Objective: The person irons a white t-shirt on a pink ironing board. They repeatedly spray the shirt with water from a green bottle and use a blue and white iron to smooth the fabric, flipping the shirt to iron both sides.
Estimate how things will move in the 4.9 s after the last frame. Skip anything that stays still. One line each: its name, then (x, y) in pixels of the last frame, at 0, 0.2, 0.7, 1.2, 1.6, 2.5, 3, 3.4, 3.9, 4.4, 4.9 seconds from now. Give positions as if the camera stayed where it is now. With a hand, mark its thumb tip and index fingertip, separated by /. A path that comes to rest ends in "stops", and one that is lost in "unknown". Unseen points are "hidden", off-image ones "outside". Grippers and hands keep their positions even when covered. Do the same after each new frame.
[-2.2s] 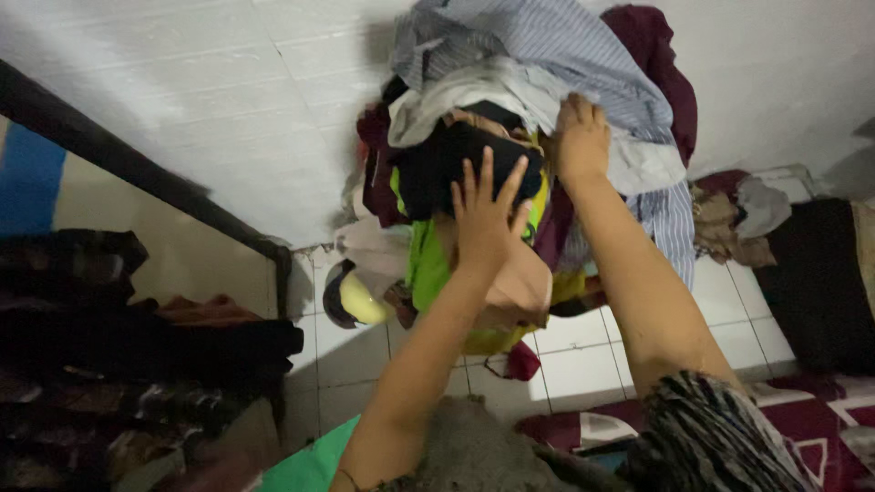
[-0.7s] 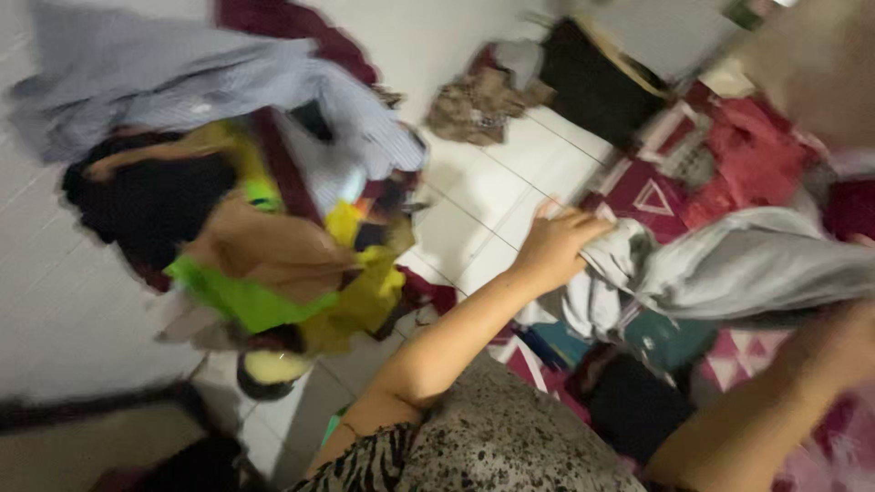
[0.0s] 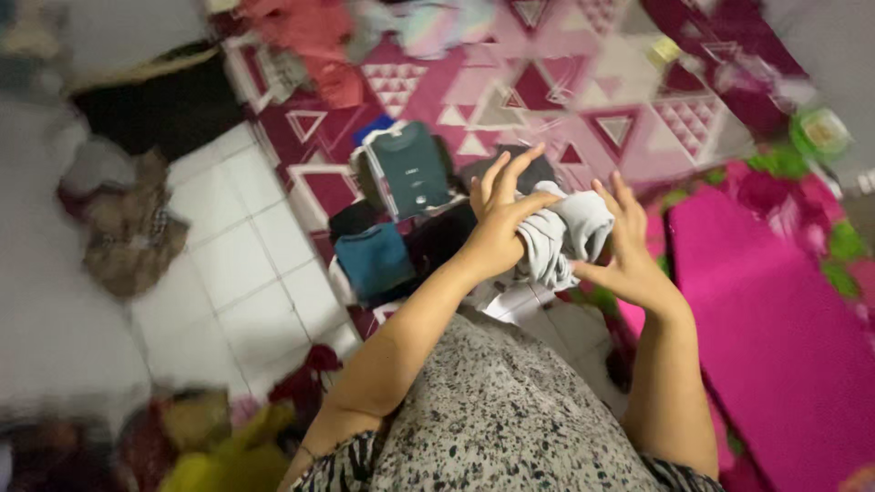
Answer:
white t-shirt: (563, 235) (633, 283) (712, 327) outside (786, 362) (778, 321) (811, 301) (762, 308) (793, 307) (805, 314) (799, 324)
left hand: (542, 224)/(560, 205) (626, 269)/(642, 250) (727, 255)/(738, 237) (857, 261)/(852, 246) (750, 291)/(719, 286) (767, 319)/(745, 279) (732, 289)/(753, 283) (737, 335)/(754, 326) (818, 398)/(811, 382) (830, 340)/(824, 334) (800, 210)/(801, 202)
right hand: (565, 264)/(593, 191) (575, 306)/(600, 251) (728, 410)/(721, 402) outside (850, 459)/(830, 469) (816, 281)/(827, 263) (830, 390)/(848, 368) (789, 392)/(803, 393) (841, 395)/(852, 388) (825, 395)/(841, 397) (872, 418)/outside

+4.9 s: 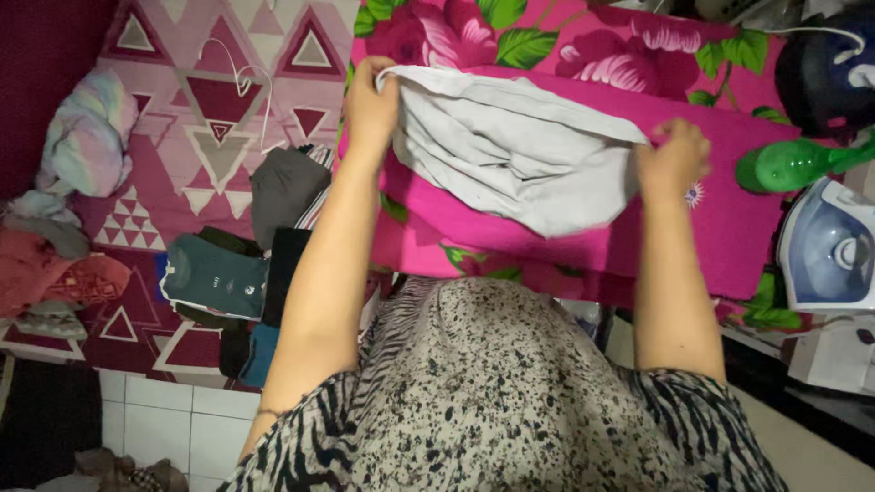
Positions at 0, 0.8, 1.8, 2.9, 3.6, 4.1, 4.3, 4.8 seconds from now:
white t-shirt: (513, 150) (529, 134) (515, 176) (516, 176) (528, 192) (520, 186) (536, 194) (543, 194)
left hand: (398, 78)/(394, 66) (437, 108)/(438, 98) (494, 171)/(496, 164) (490, 168)/(491, 158) (421, 191)/(418, 176) (541, 219)/(548, 198) (554, 211)/(558, 194) (592, 172)/(592, 142)
right hand: (640, 149)/(657, 134) (676, 145)/(684, 147) (542, 199)/(550, 201) (531, 186)/(539, 182) (613, 242)/(623, 239) (554, 215)/(563, 207) (633, 194)/(645, 196) (589, 204)/(603, 208)

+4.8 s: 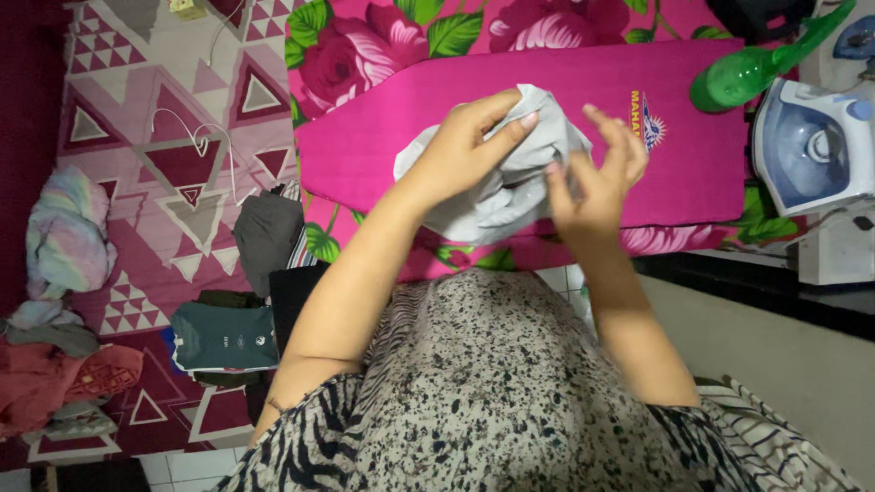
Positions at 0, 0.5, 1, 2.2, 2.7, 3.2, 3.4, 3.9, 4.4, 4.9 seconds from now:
white t-shirt: (499, 171) (511, 164) (492, 163) (498, 166) (508, 168) (497, 169) (495, 169) (510, 161) (488, 162) (529, 198)
left hand: (536, 137)/(530, 108) (511, 154)/(530, 140) (485, 145)/(506, 129) (451, 149)/(441, 139) (459, 149)/(455, 136) (517, 184)/(512, 154) (516, 182)/(508, 160) (387, 127)/(395, 117) (508, 203)/(506, 180) (518, 231)/(517, 238)
right hand: (548, 168)/(562, 168) (608, 142)/(608, 134) (504, 192)/(506, 182) (576, 160)/(565, 158) (617, 142)/(603, 168) (586, 144)/(600, 167) (548, 182)/(569, 175) (695, 165)/(703, 159) (547, 175)/(561, 170) (616, 152)/(617, 143)

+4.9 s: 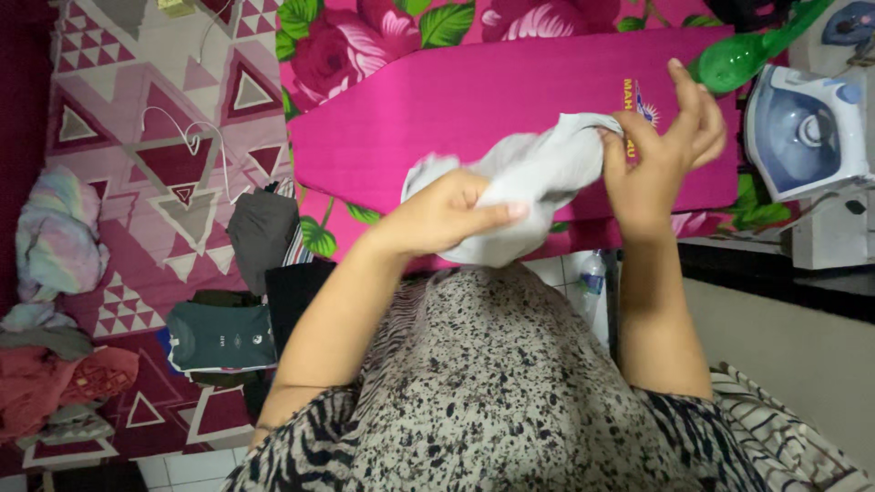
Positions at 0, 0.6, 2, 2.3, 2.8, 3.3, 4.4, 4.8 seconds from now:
white t-shirt: (522, 184) (497, 148) (473, 162) (489, 161) (482, 157) (488, 161) (568, 162) (527, 156)
left hand: (512, 216)/(511, 224) (491, 153)/(469, 148) (449, 163)/(428, 149) (463, 151)/(463, 146) (443, 135)/(456, 133) (447, 147)/(439, 141) (444, 111)/(460, 111) (511, 113)/(520, 116)
right hand: (608, 137)/(609, 128) (585, 132)/(587, 135) (514, 131)/(517, 142) (539, 112)/(546, 114) (486, 171)/(500, 165) (552, 147)/(548, 152) (786, 135)/(780, 126) (598, 174)/(610, 160)

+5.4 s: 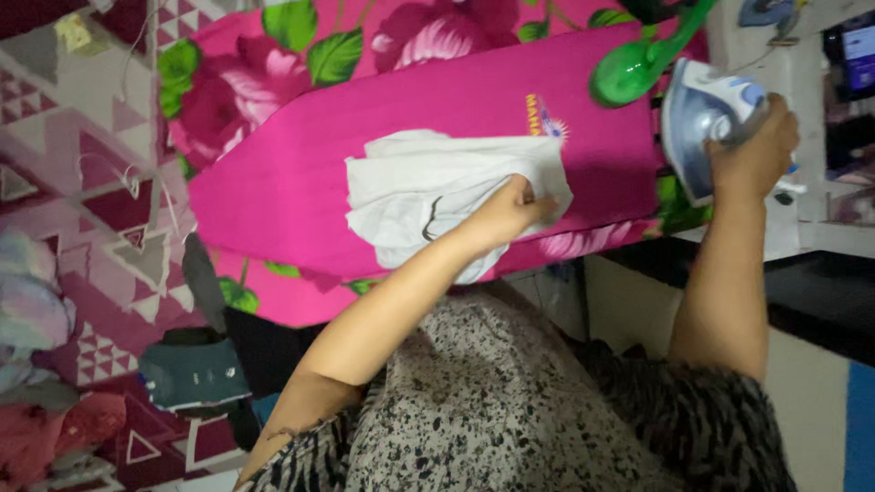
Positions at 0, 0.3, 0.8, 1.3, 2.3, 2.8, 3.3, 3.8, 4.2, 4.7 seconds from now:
white t-shirt: (444, 194) (478, 189) (484, 186) (499, 197) (466, 316) (273, 436) outside (260, 442) (260, 405) (257, 419)
left hand: (556, 204)/(533, 204) (619, 187)/(588, 194) (610, 157)/(590, 176) (480, 165)/(488, 154) (379, 340)/(398, 322) outside/(225, 478) outside outside (299, 473)/(303, 455) outside/(257, 488)
right hand: (704, 146)/(762, 98) (708, 148)/(757, 84) (704, 124)/(751, 82) (605, 164)/(607, 160) (526, 251)/(535, 241) (250, 353)/(257, 337) (225, 393)/(197, 424) (201, 345)/(177, 362) (201, 338)/(174, 360) (221, 330)/(198, 347)

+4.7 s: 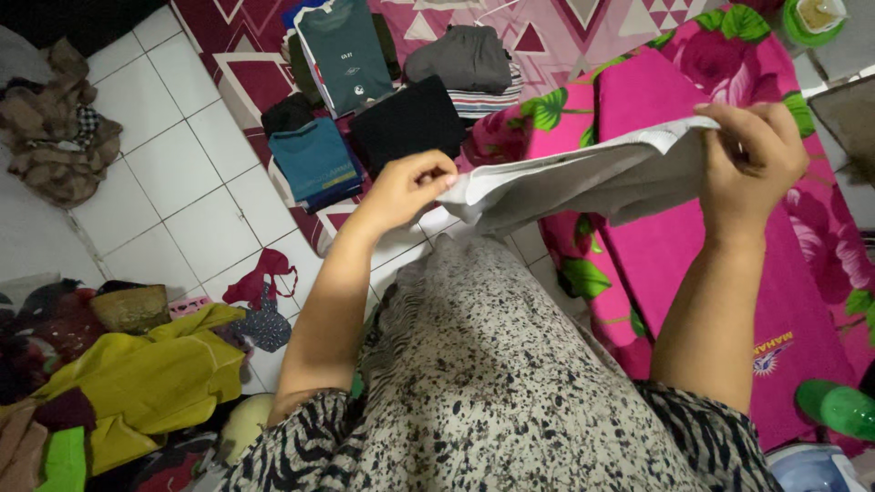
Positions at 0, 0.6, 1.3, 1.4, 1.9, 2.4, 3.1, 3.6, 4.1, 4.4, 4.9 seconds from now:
white t-shirt: (581, 175) (560, 160) (526, 142) (544, 147) (649, 199) (643, 198) (654, 214) (655, 197) (665, 200) (660, 202) (696, 205)
left hand: (451, 182)/(449, 178) (422, 125)/(418, 110) outside outside outside (681, 76)/(695, 56) (713, 158)/(694, 154) (679, 277)/(698, 252) (625, 288)/(672, 277) (624, 283)/(671, 277) (670, 277)/(726, 278)
right hand: (708, 134)/(706, 118) (725, 121)/(721, 119) (658, 264)/(654, 259) (631, 312)/(633, 307) (709, 410)/(713, 409) (749, 334)/(751, 332) (760, 357)/(753, 359) (699, 363)/(695, 367) (742, 373)/(739, 374) (737, 357)/(734, 359) (846, 362)/(848, 372)

